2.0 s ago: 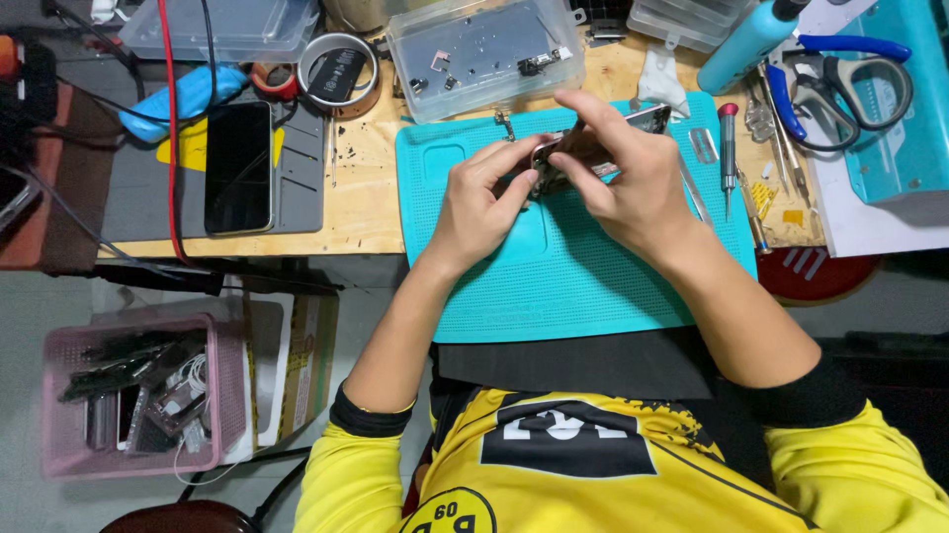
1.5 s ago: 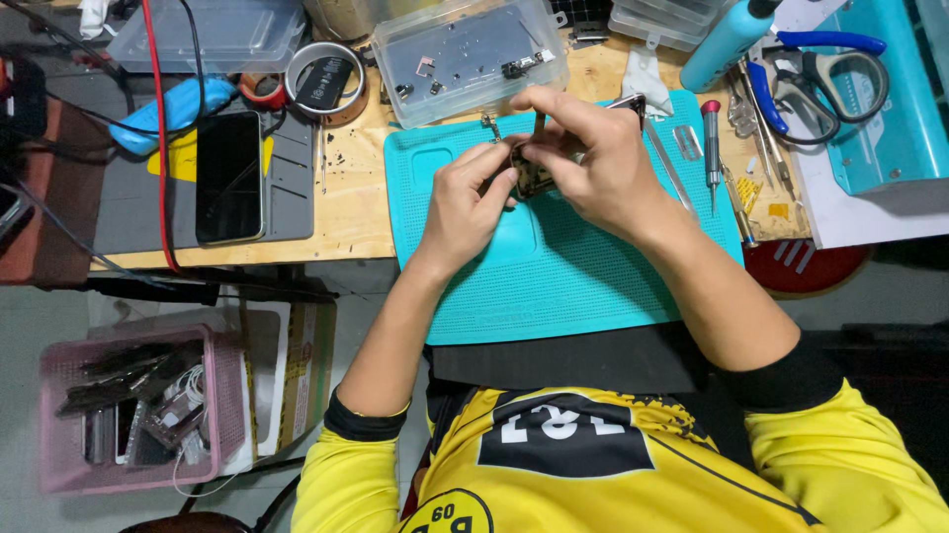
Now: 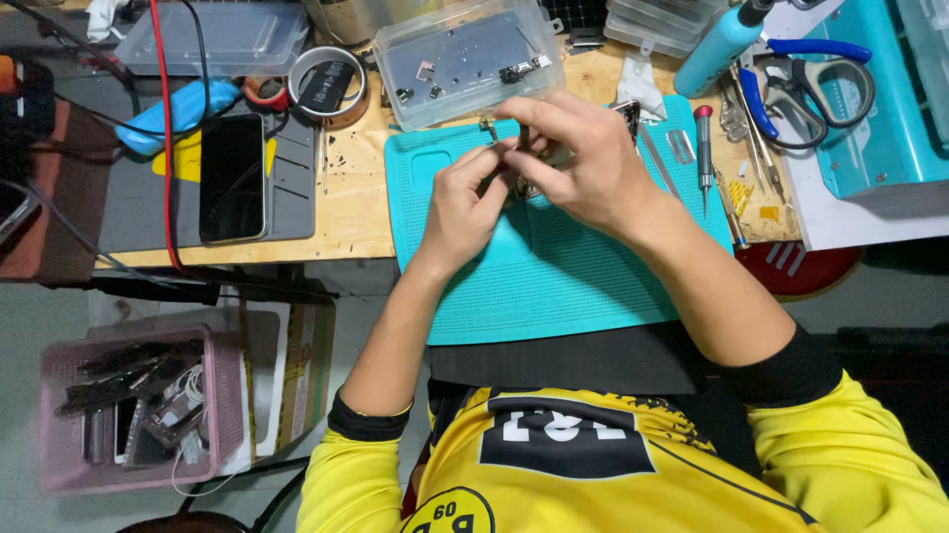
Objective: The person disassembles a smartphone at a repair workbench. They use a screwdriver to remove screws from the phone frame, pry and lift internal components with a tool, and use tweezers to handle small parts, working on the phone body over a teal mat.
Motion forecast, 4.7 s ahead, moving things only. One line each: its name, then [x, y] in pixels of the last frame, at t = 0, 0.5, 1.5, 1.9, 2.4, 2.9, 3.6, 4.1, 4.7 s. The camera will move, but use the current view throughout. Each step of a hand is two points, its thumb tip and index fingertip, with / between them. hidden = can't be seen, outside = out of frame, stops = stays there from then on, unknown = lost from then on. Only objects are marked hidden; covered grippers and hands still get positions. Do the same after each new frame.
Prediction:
right hand: [507, 150]/[494, 105] [501, 160]/[485, 107] [514, 157]/[502, 106] [518, 152]/[502, 99] [520, 153]/[505, 88] [523, 158]/[511, 90] [525, 165]/[512, 92] [522, 164]/[508, 94] [516, 166]/[515, 91]

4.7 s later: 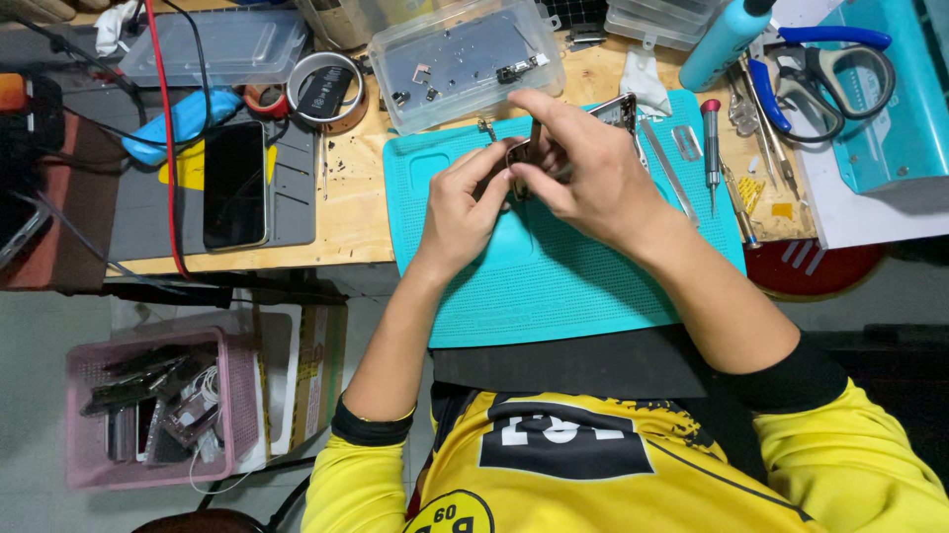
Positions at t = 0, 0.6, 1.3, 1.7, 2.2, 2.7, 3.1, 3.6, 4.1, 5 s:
rose-gold phone frame: [571, 147] [571, 147] [572, 147] [574, 146] [574, 146] [578, 144] [574, 153] [558, 160] [558, 151] [492, 107]
brass precision screwdriver: [534, 139] [535, 139] [535, 139] [537, 138] [536, 138] [553, 130] [575, 58] [425, 13] [707, 42] [654, 141]
metal tweezers: hidden hidden hidden hidden hidden hidden [643, 197] [643, 197] [643, 197] [646, 177]
left hand: [517, 163]/[524, 128] [517, 164]/[523, 129] [517, 164]/[526, 129] [516, 166]/[526, 130] [516, 166]/[523, 132] [520, 165]/[527, 133] [517, 150]/[526, 122] [507, 156]/[516, 131] [513, 154]/[506, 147] [484, 149]/[477, 123]
right hand: [517, 166]/[513, 91] [519, 163]/[513, 86] [520, 167]/[517, 87] [526, 164]/[518, 86] [522, 167]/[508, 85] [540, 164]/[539, 75] [566, 71]/[569, 38] [406, 1]/outside [707, 38]/[703, 44] [624, 169]/[651, 154]

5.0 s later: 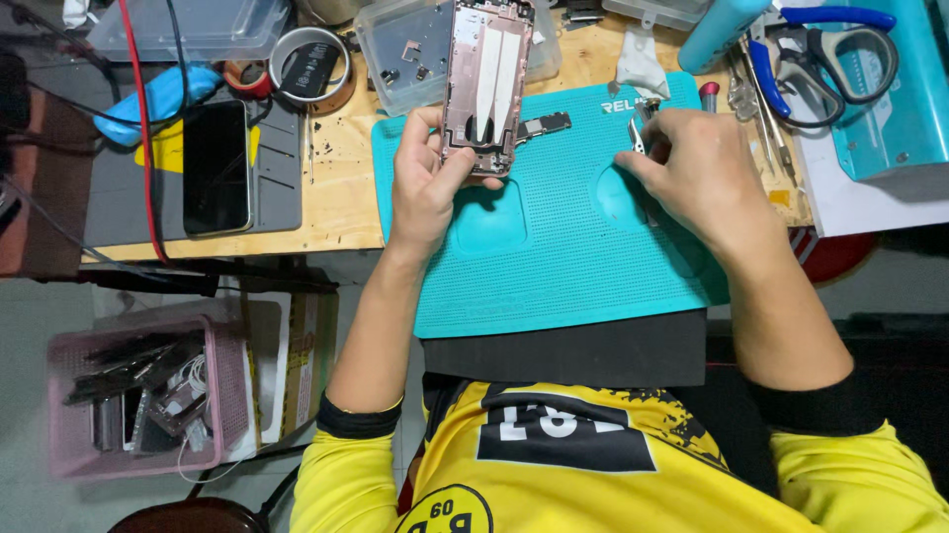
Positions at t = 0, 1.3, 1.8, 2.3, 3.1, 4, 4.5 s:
rose-gold phone frame: [485, 89] [459, 102] stops
brass precision screwdriver: [651, 126] hidden [657, 147] stops
metal tweezers: [642, 163] [618, 139] [546, 151] stops
left hand: [477, 133]/[469, 106] [490, 135]/[492, 90] [498, 148]/[493, 102] [498, 149]/[498, 114] [493, 141]/[498, 111] [493, 138]/[495, 113] [494, 142]/[498, 120]
right hand: [619, 156]/[647, 140] [617, 134]/[608, 124] [536, 159]/[531, 125] [533, 154]/[529, 138] [536, 164]/[537, 149] [531, 161]/[530, 155] [537, 157]/[535, 145]

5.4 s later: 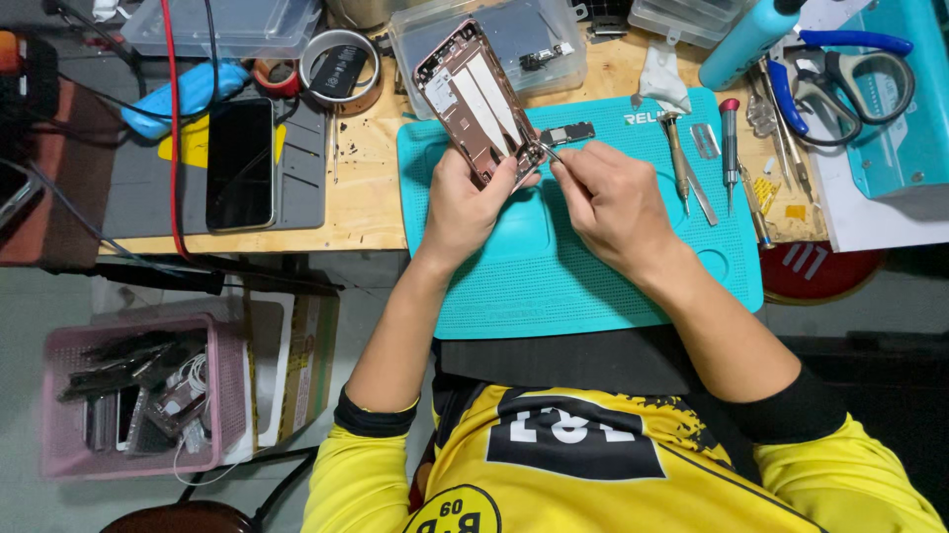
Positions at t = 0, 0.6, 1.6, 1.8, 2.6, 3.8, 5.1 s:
left hand: [516, 151]/[520, 132] [522, 157]/[529, 138] [525, 154]/[527, 135] [523, 155]/[524, 139] [521, 157]/[521, 141] [521, 153]/[523, 140] [513, 156]/[518, 152]
right hand: [554, 167]/[555, 159] [553, 160]/[550, 148] [553, 161]/[551, 157] [553, 164]/[554, 160] [558, 175]/[562, 172] [565, 174]/[571, 170] [560, 173]/[561, 158]

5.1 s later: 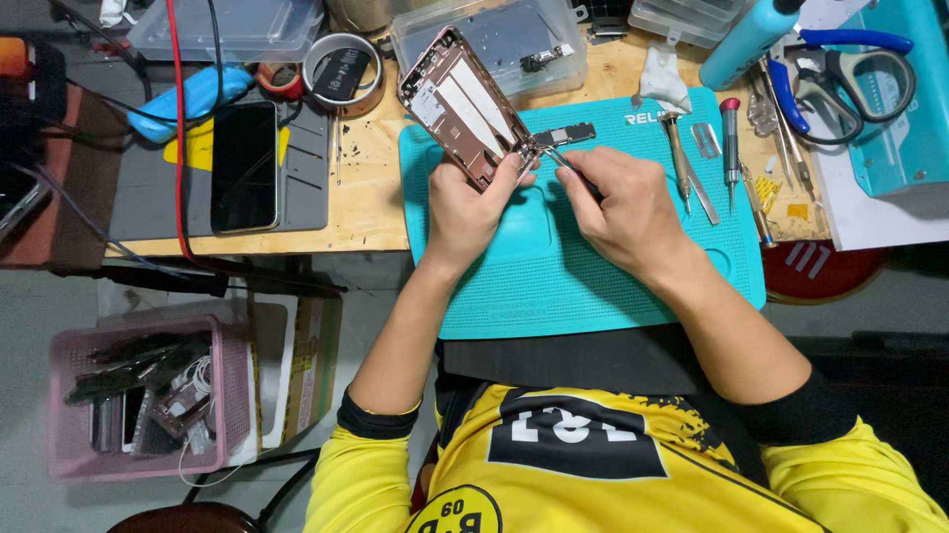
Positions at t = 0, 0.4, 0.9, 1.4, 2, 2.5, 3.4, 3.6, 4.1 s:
rose-gold phone frame: [469, 110] [470, 112] [469, 112] [465, 111] [461, 111] [522, 115] [571, 151] [561, 162] [566, 177]
metal tweezers: [575, 172] [573, 170] [568, 167] [566, 168] [590, 167] [683, 137] [680, 122] [662, 136] [663, 140]
left hand: [514, 157]/[520, 153] [514, 161]/[518, 156] [514, 160]/[517, 154] [513, 158]/[518, 154] [507, 158]/[514, 152] [534, 170]/[534, 141] [551, 161]/[558, 146] [541, 171]/[558, 166] [548, 185]/[561, 184]
right hand: [561, 174]/[562, 158] [558, 171]/[560, 156] [553, 168]/[554, 156] [551, 169]/[552, 160] [573, 168]/[574, 161] [665, 143]/[670, 122] [641, 133]/[638, 134] [634, 136]/[633, 147] [663, 134]/[648, 115]

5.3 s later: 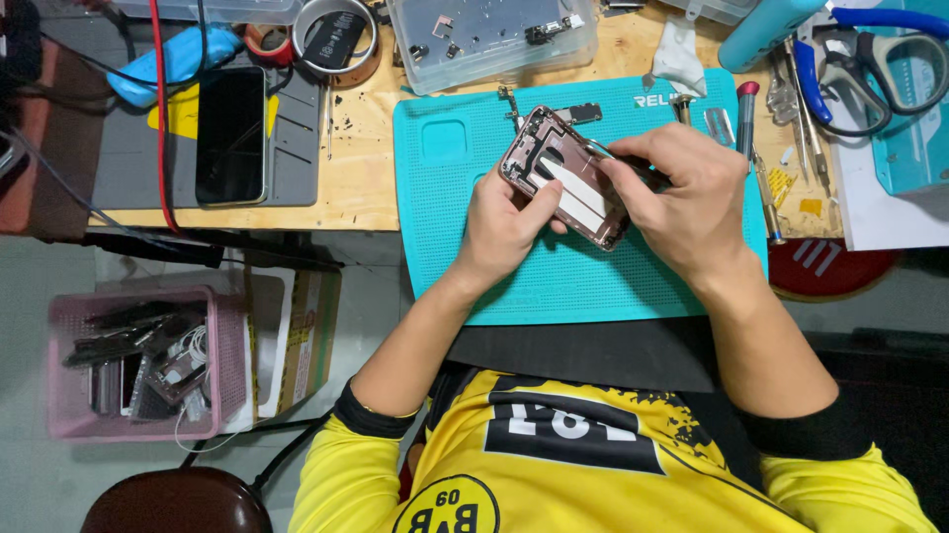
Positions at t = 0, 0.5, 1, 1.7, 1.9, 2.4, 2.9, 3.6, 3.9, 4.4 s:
rose-gold phone frame: [569, 178] [569, 176] [567, 174] [576, 178] [579, 178] [580, 166] [578, 160] [588, 168] [585, 162] [582, 153]
metal tweezers: [629, 164] [628, 161] [620, 160] [619, 171] [619, 170] [614, 154] [654, 135] [641, 125] [640, 127] [623, 153]
left hand: [557, 184]/[561, 171] [558, 185]/[562, 168] [557, 183]/[560, 161] [551, 167]/[555, 127] [551, 167]/[555, 127] [546, 168]/[544, 129] [516, 153]/[535, 116] [537, 173]/[549, 127] [550, 174]/[556, 126] [551, 175]/[553, 125]
right hand: [610, 160]/[618, 148] [612, 156]/[622, 149] [603, 154]/[613, 149] [600, 163]/[606, 156] [600, 162]/[605, 153] [606, 163]/[596, 147] [612, 142]/[600, 126] [596, 132]/[592, 130] [593, 136]/[585, 137] [578, 156]/[575, 150]

